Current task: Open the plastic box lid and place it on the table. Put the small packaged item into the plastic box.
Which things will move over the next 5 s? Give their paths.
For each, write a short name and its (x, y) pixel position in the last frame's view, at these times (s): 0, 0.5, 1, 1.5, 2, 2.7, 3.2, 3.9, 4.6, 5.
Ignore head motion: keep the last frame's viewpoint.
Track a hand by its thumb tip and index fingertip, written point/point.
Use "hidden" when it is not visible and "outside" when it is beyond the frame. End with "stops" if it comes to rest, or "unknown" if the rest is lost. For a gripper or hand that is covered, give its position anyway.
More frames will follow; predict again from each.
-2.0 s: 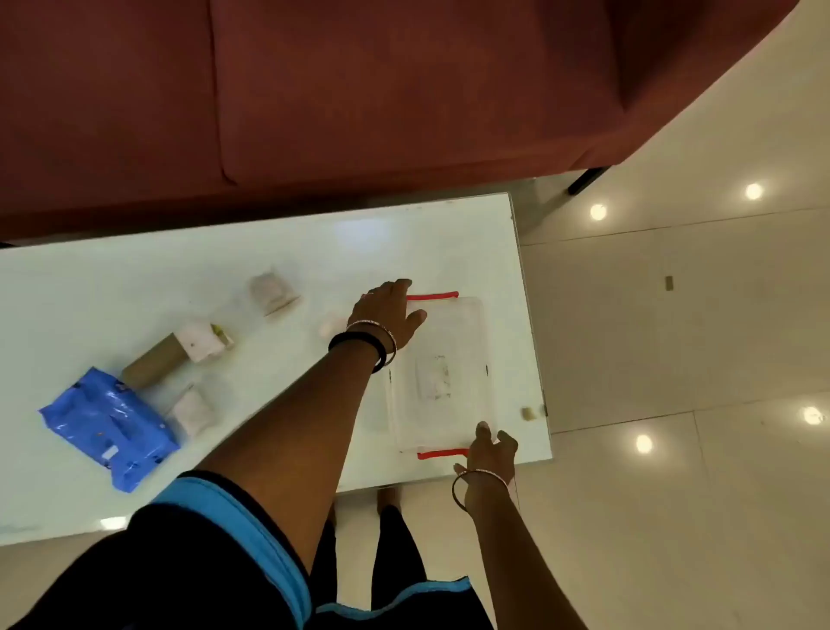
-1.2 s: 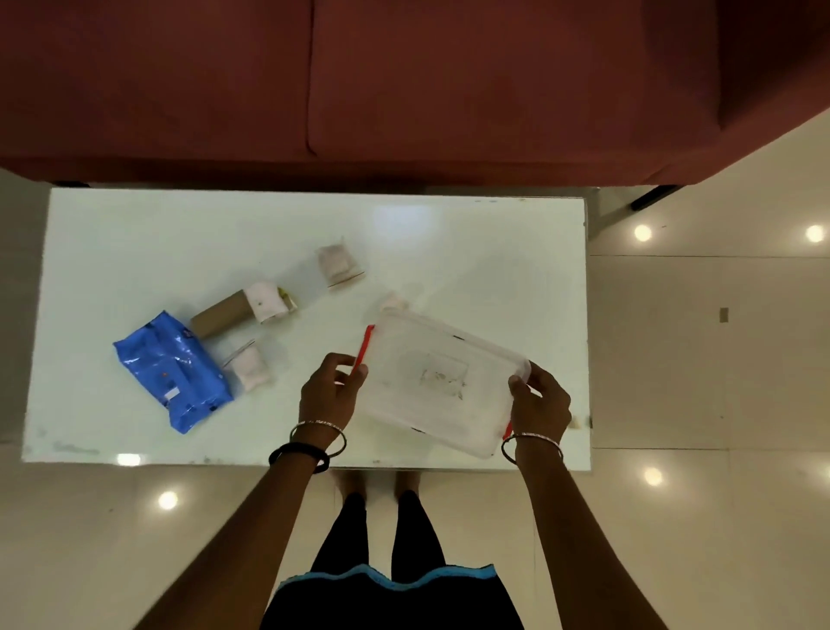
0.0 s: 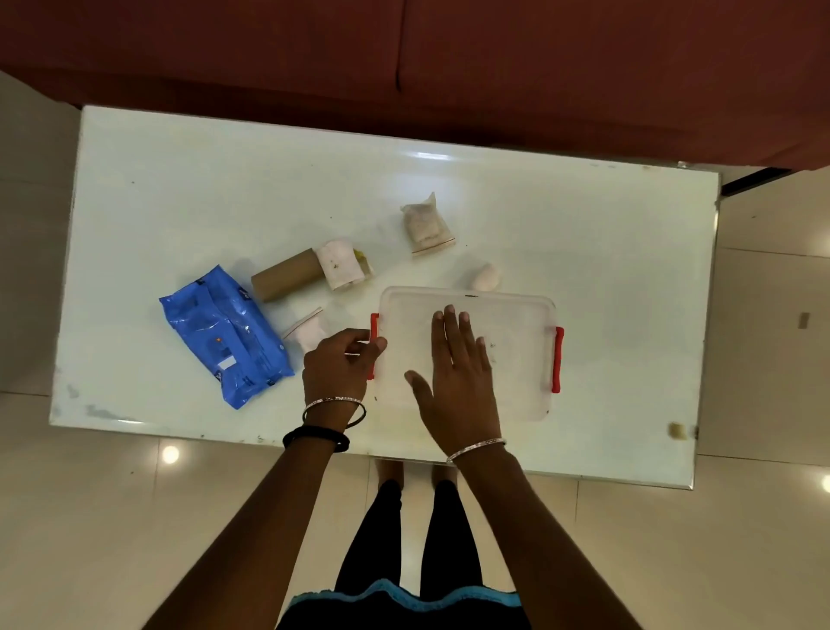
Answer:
clear plastic lid: (467, 352) (467, 352) (462, 350) (460, 351) (463, 353) (464, 354) (542, 390) (651, 353) (606, 328) (608, 327)
left hand: (381, 335)/(369, 332) (359, 332)/(362, 336) (366, 336)/(370, 336) (362, 336)/(371, 337) (366, 343)/(377, 341) (370, 343)/(380, 346) (363, 326)/(358, 321) (400, 350)/(381, 314) (398, 350)/(386, 311) (377, 297)/(378, 290)
right hand: (412, 368)/(445, 311) (397, 379)/(438, 326) (559, 353)/(558, 352) (568, 348)/(543, 380) (392, 347)/(404, 313) (367, 377)/(382, 324) (500, 419)/(555, 355) (644, 415)/(688, 426) (606, 421)/(609, 412) (591, 308)/(586, 305)

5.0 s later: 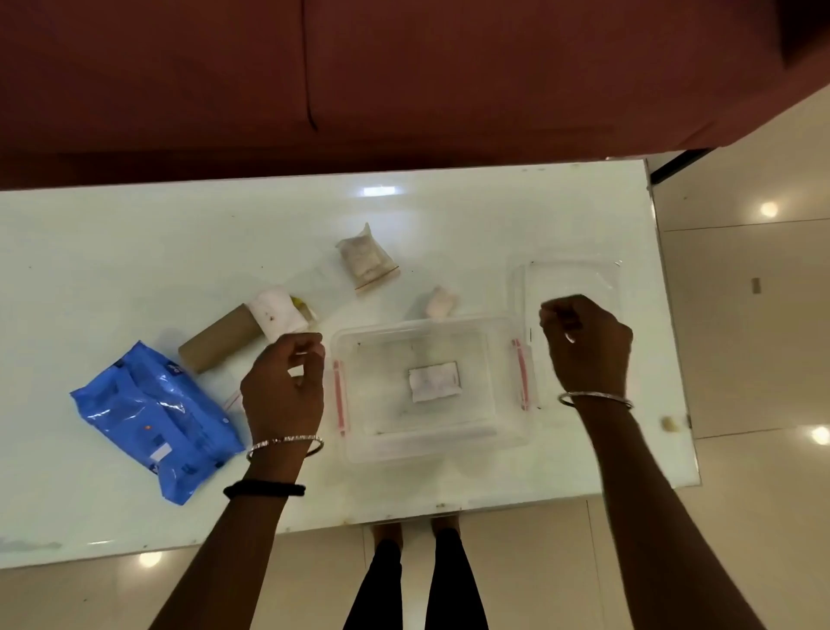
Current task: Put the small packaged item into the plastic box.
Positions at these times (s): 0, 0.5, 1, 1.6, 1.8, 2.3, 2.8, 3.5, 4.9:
small beige zip pouch: (367, 260) (367, 255) (355, 245) (371, 371) (378, 374) (375, 363) (372, 353) (364, 358) (364, 358)
small white gauze roll: (441, 303) (438, 283) (435, 260) (457, 347) (450, 365) (449, 366) (441, 369) (402, 357) (389, 359)
small white zip pouch: (237, 405) (237, 405) (237, 405) (237, 405) (237, 405) (237, 405) (237, 405) (237, 405) (251, 391)
left hand: (317, 345)/(317, 337) (367, 250)/(333, 263) (374, 246)/(356, 260) (378, 372)/(358, 374) (374, 372)/(363, 372) (391, 414)/(367, 370) (394, 419)/(394, 382) (320, 365)/(331, 354) (272, 383)/(253, 411)
right hand: (550, 312)/(545, 311) (418, 286)/(458, 276) (423, 261)/(445, 239) (445, 350)/(471, 322) (437, 369)/(456, 342) (435, 367)/(459, 335) (431, 374)/(450, 349) (393, 354)/(410, 345) (254, 330)/(286, 300)

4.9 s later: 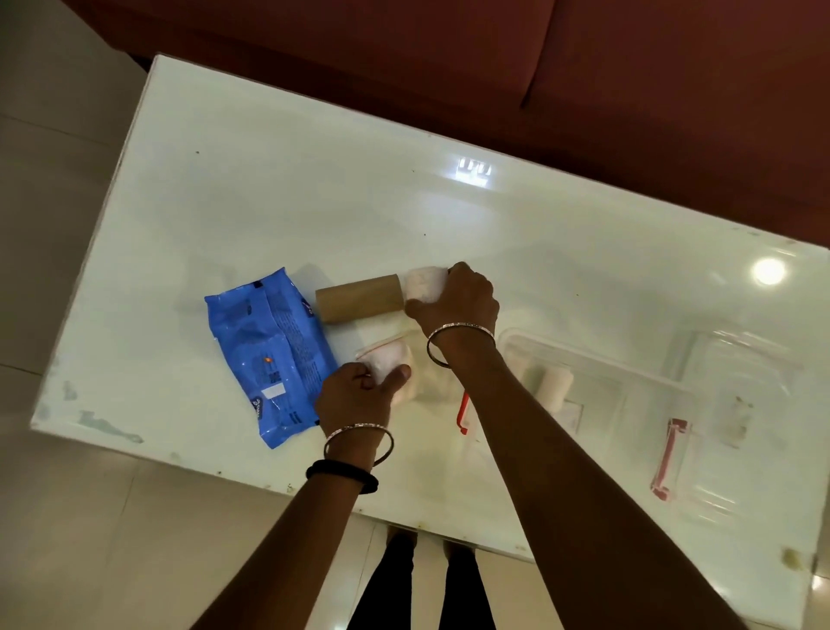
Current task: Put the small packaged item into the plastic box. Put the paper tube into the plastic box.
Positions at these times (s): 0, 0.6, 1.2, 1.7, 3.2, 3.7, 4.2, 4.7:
white wrapped roll with yellow edge: (425, 286) (633, 429) (565, 396) stops
small white zip pouch: (388, 365) (447, 367) (510, 407) (557, 424) hidden (606, 405) stops
brown paper tube: (359, 299) (359, 299) (359, 299) (359, 299) (359, 299) (362, 300) (386, 300) (576, 438)
left hand: (409, 364)/(383, 386) (473, 384)/(449, 368) (546, 426)/(511, 398) (591, 440)/(563, 416) (452, 372)/(467, 361) (338, 336)/(316, 301) (339, 324)/(315, 293) (437, 379)/(437, 370)
right hand: (409, 302)/(447, 281) (608, 435)/(655, 419) (556, 393)/(589, 380) (634, 421)/(628, 414) (595, 368)/(584, 352) (397, 321)/(394, 264) (402, 333)/(407, 290) (572, 490)/(596, 434)

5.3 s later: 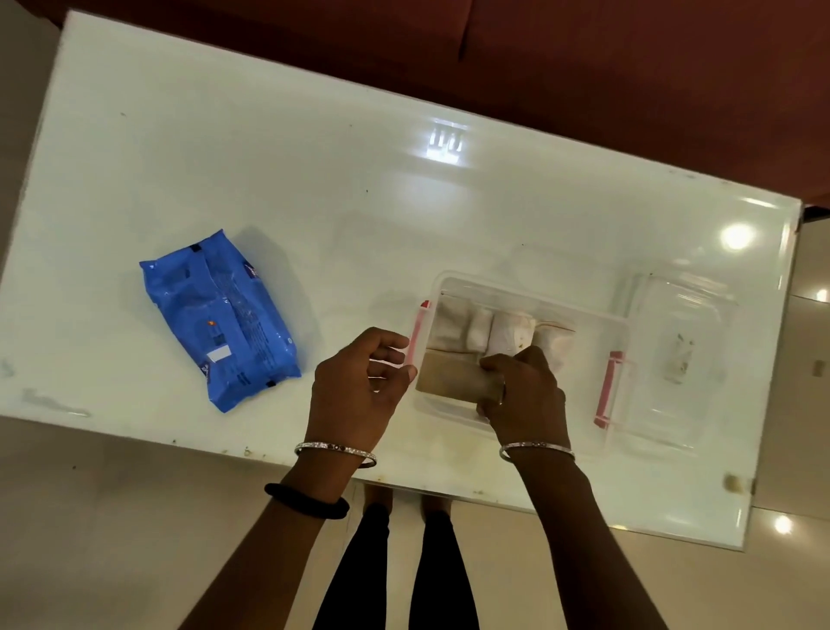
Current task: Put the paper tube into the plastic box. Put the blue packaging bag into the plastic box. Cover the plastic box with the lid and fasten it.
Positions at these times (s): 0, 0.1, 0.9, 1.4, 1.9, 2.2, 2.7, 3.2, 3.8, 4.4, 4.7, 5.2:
clear plastic lid: (674, 360) (674, 360) (674, 360) (674, 360) (674, 360) (674, 360) (674, 360) (674, 360) (674, 360) (674, 360) (674, 365) (704, 353)
blue wet wipes pack: (220, 320) (220, 320) (220, 320) (219, 320) (260, 353) (327, 354) (546, 389) (510, 361) stops
left hand: (413, 366)/(406, 342) (412, 366)/(405, 343) (177, 323)/(159, 311) (188, 275)/(181, 305) (205, 316)/(208, 300) (276, 309)/(236, 265) (452, 317)/(447, 316) (461, 311)/(453, 311) (480, 347)/(474, 296) (685, 302)/(680, 287) (691, 299)/(700, 252) (724, 265)/(709, 243)
right hand: (486, 406)/(482, 366) (488, 404)/(480, 367) (269, 333)/(291, 307) (241, 354)/(287, 337) (282, 400)/(318, 325) (362, 414)/(374, 333) (611, 396)/(585, 392) (559, 365)/(557, 368) (558, 374)/(575, 364) (707, 441)/(719, 437) (674, 439)/(682, 455) (722, 424)/(708, 432)

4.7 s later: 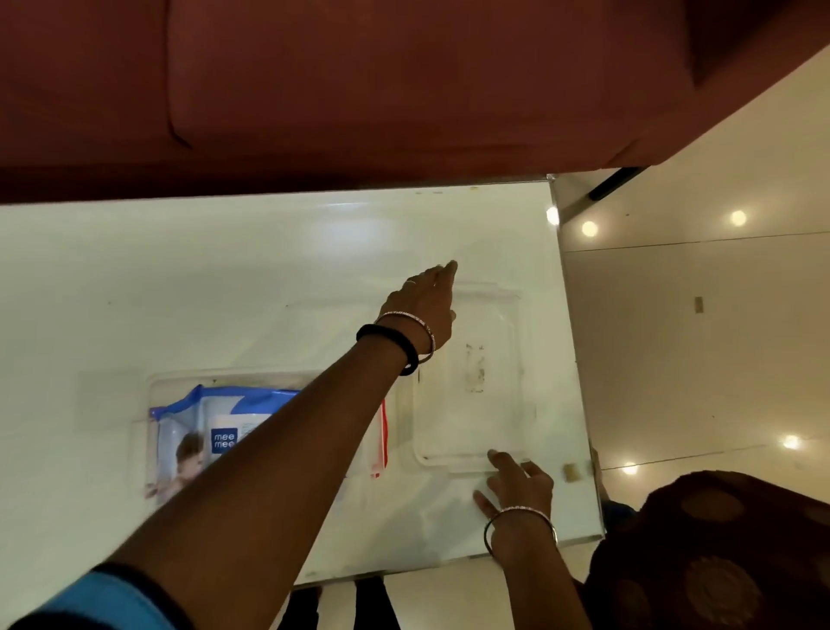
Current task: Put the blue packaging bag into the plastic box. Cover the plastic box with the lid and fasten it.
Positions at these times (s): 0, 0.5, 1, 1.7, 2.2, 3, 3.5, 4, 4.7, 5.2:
clear plastic lid: (471, 374) (481, 358) (398, 370) (268, 438) (269, 436) (277, 435) (276, 439) (283, 435) (273, 441) (268, 442)
left hand: (449, 311)/(449, 262) (447, 276)/(442, 256) (274, 318)/(276, 313) (138, 457)/(122, 401) (144, 456)/(121, 403) (141, 450)/(139, 452) (148, 469)/(143, 458) (149, 464)/(170, 455) (133, 467)/(116, 446) (136, 478)/(111, 449)
right hand: (485, 451)/(513, 459) (514, 424)/(514, 433) (512, 390)/(516, 379) (356, 452)/(383, 419) (346, 454)/(386, 426) (338, 459)/(378, 429) (345, 460)/(373, 442) (348, 458)/(369, 440) (342, 465)/(347, 457) (335, 463)/(370, 444)

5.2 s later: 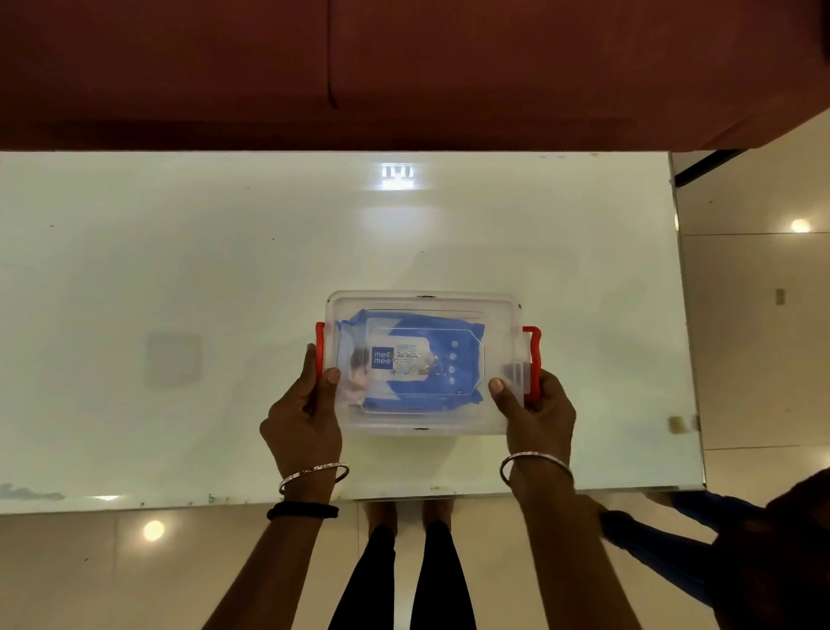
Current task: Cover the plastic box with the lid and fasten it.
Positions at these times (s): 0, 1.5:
clear plastic box with red latches: (425, 366) (347, 303)
clear plastic lid: (424, 361) (349, 297)
blue wet wipes pack: (410, 361) (340, 303)
left hand: (333, 372)/(309, 349) (250, 314)/(229, 290)
right hand: (489, 380)/(512, 371) (428, 311)/(448, 295)

